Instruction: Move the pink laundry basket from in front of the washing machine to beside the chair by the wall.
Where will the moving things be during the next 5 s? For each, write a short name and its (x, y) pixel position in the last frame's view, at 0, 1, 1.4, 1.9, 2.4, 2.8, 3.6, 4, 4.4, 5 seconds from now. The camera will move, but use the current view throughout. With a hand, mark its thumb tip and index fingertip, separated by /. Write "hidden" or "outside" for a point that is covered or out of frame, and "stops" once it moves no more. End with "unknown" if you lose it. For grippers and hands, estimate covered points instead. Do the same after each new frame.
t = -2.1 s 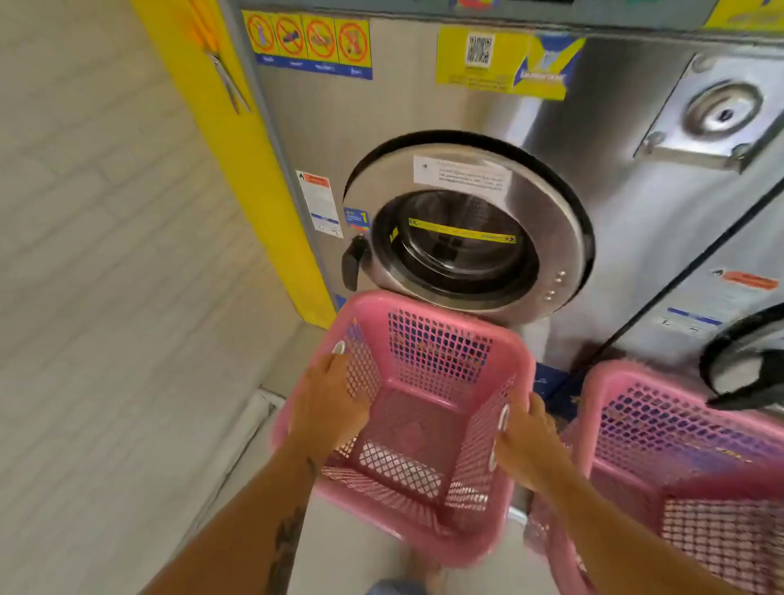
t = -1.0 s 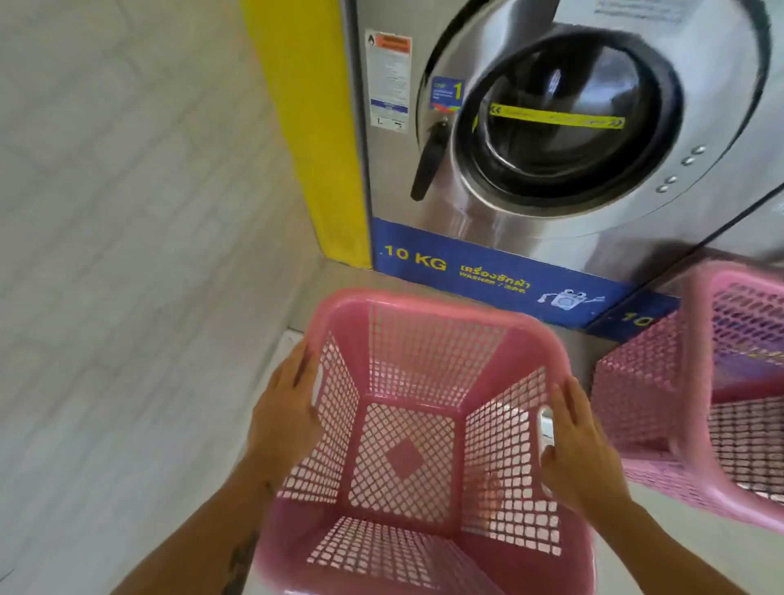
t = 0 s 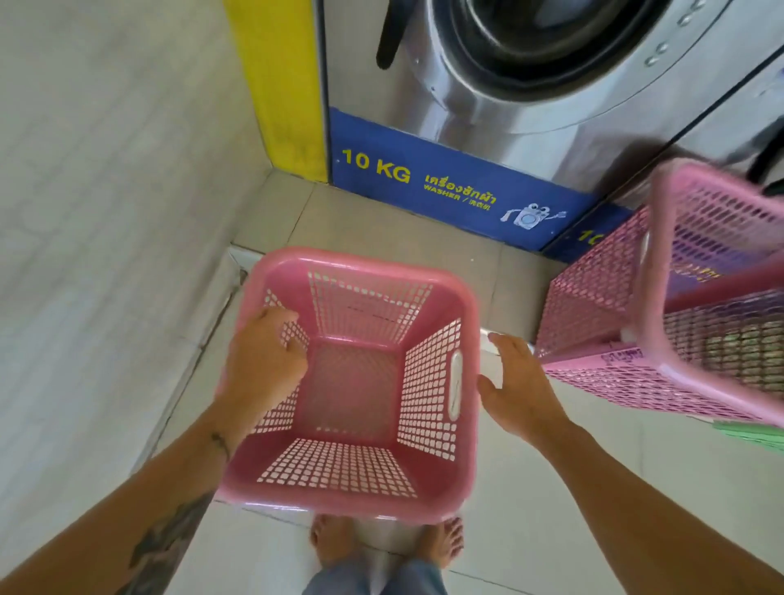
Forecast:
pink laundry basket: (680, 301) (659, 308) (618, 321) (625, 348) (592, 429) (562, 427) (574, 412) stops
green laundry basket: (753, 436) (753, 436) (753, 436) (753, 436) (753, 436) (753, 436) (753, 436) (753, 436) (753, 436) outside
left hand: (295, 342)/(303, 311) outside (689, 271)/(698, 227) (644, 300)/(670, 249) (595, 387)/(611, 335) (534, 411)/(553, 353) outside/(780, 374) outside outside outside
right hand: (483, 374)/(492, 335) outside outside outside outside (735, 472)/(753, 416) outside outside outside outside

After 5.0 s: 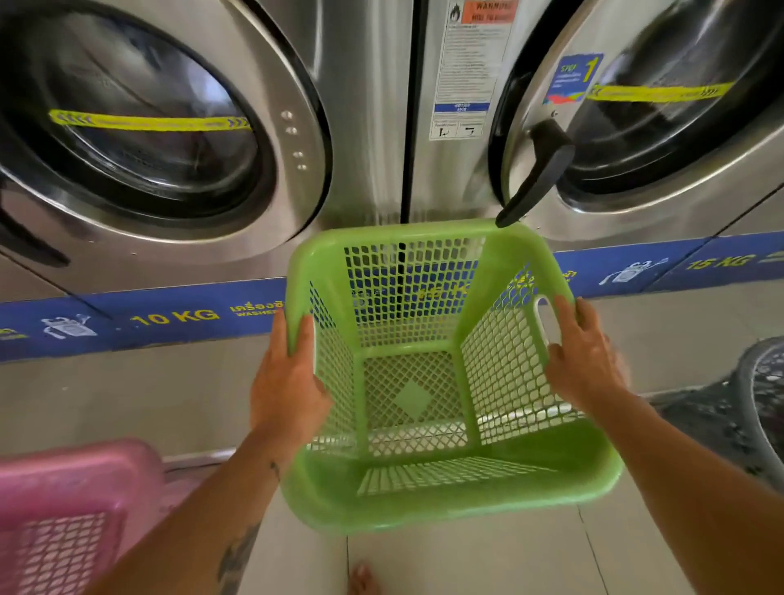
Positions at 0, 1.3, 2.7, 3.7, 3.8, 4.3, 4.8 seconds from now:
green laundry basket: (435, 374) (434, 553) hidden hidden hidden hidden hidden
left hand: (311, 386)/(306, 321) outside/(307, 542) unknown
right hand: (558, 362)/(551, 300) (575, 575)/(558, 497) unknown

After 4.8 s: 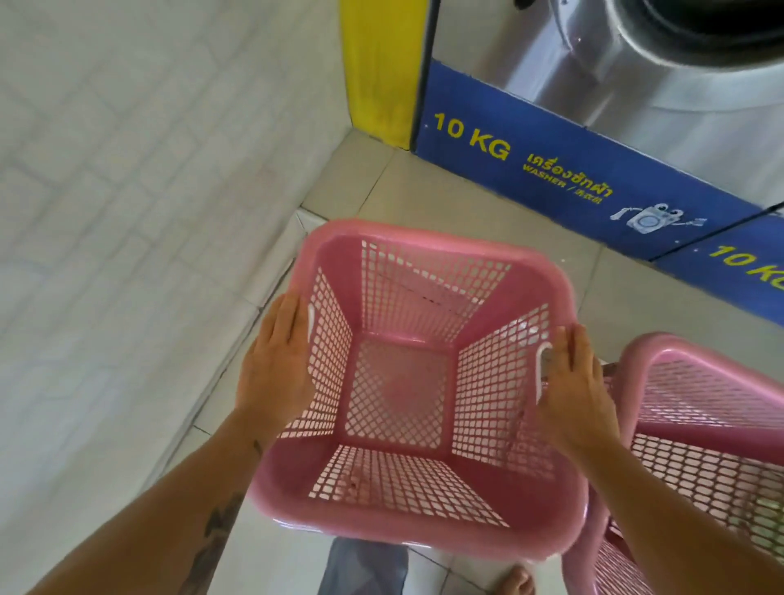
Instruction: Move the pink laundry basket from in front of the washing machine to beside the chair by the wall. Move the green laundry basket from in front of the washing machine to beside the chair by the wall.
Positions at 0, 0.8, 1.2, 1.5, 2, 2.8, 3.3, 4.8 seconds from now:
pink laundry basket: (416, 390) outside hidden hidden hidden hidden hidden hidden
right hand: (546, 387)/(558, 328) outside unknown

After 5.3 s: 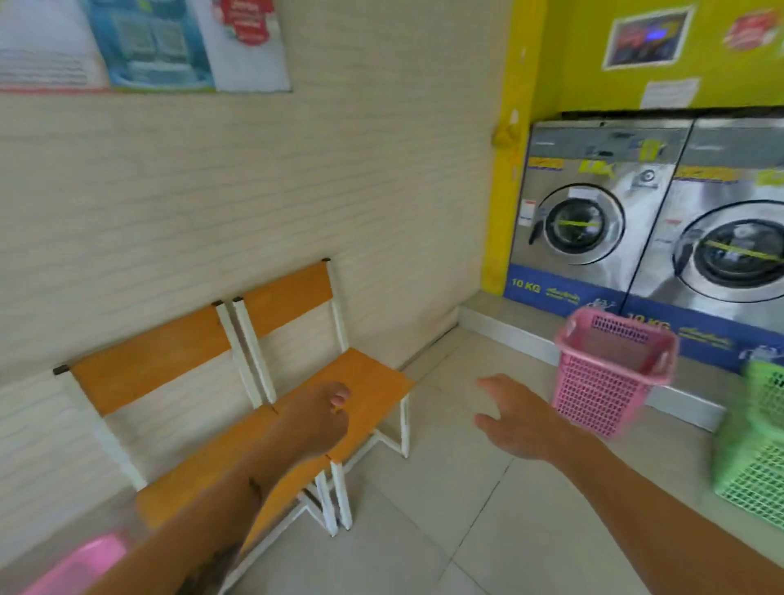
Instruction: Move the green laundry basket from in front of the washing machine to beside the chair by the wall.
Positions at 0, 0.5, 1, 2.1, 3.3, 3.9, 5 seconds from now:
pink laundry basket: (612, 368) (612, 368) (612, 368) (615, 357) (623, 315) (546, 370) (85, 546)
left hand: (342, 406)/(354, 392) (574, 325)/(581, 317) (606, 279)/(605, 270) (583, 325)/(584, 313) (579, 290)/(568, 274) (510, 373)/(495, 358) outside
right hand: (475, 412)/(476, 375) (696, 348)/(681, 337) (699, 303)/(698, 296) (661, 347)/(670, 336) (677, 291)/(665, 273) (573, 317)/(549, 293) (180, 414)/(154, 383)

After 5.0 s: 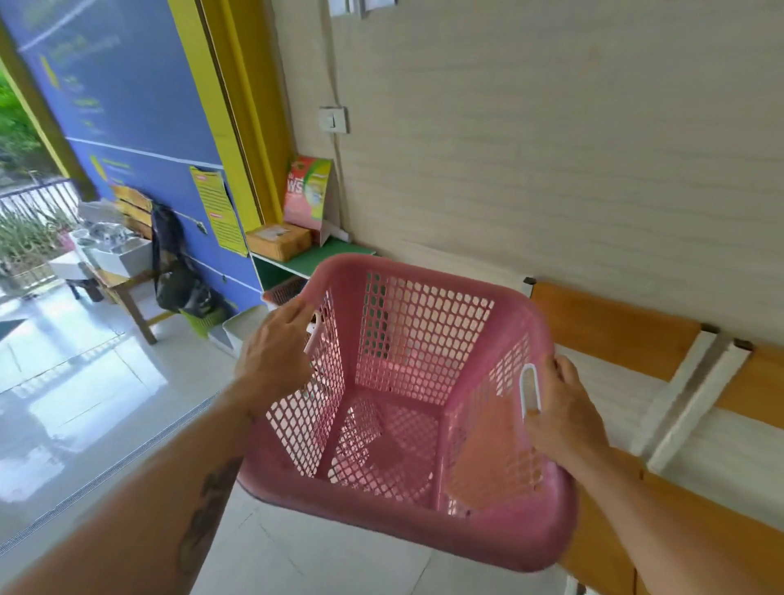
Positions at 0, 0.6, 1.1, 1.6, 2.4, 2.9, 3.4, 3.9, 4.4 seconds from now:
pink laundry basket: (410, 411) (386, 374) (393, 422) (388, 424) (433, 409) stops
left hand: (315, 343)/(318, 303) (317, 318)/(332, 289) (330, 380)/(347, 356) (344, 373)/(353, 370) (372, 352)/(393, 352) outside unknown
right hand: (527, 406)/(539, 360) (454, 370)/(465, 335) (437, 425)/(455, 391) (433, 413)/(444, 398) (425, 443)/(466, 434) outside unknown

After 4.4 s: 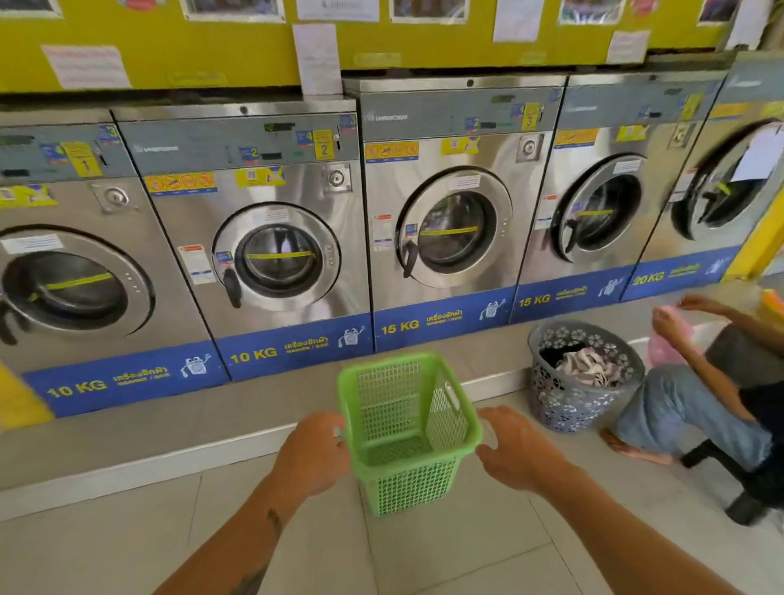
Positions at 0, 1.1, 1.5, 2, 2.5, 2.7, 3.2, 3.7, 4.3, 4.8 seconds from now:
green laundry basket: (407, 429) (409, 432) (410, 433) (380, 406) (314, 501) outside hidden hidden hidden hidden
left hand: (348, 439)/(345, 435) (356, 412)/(349, 389) (348, 417)/(341, 390) (312, 391)/(293, 361) outside/(147, 569) outside unknown
right hand: (480, 446)/(476, 411) (449, 391)/(443, 368) (451, 389)/(439, 361) (424, 328)/(407, 307) (353, 373)/(315, 349) (296, 493)/(229, 469) unknown

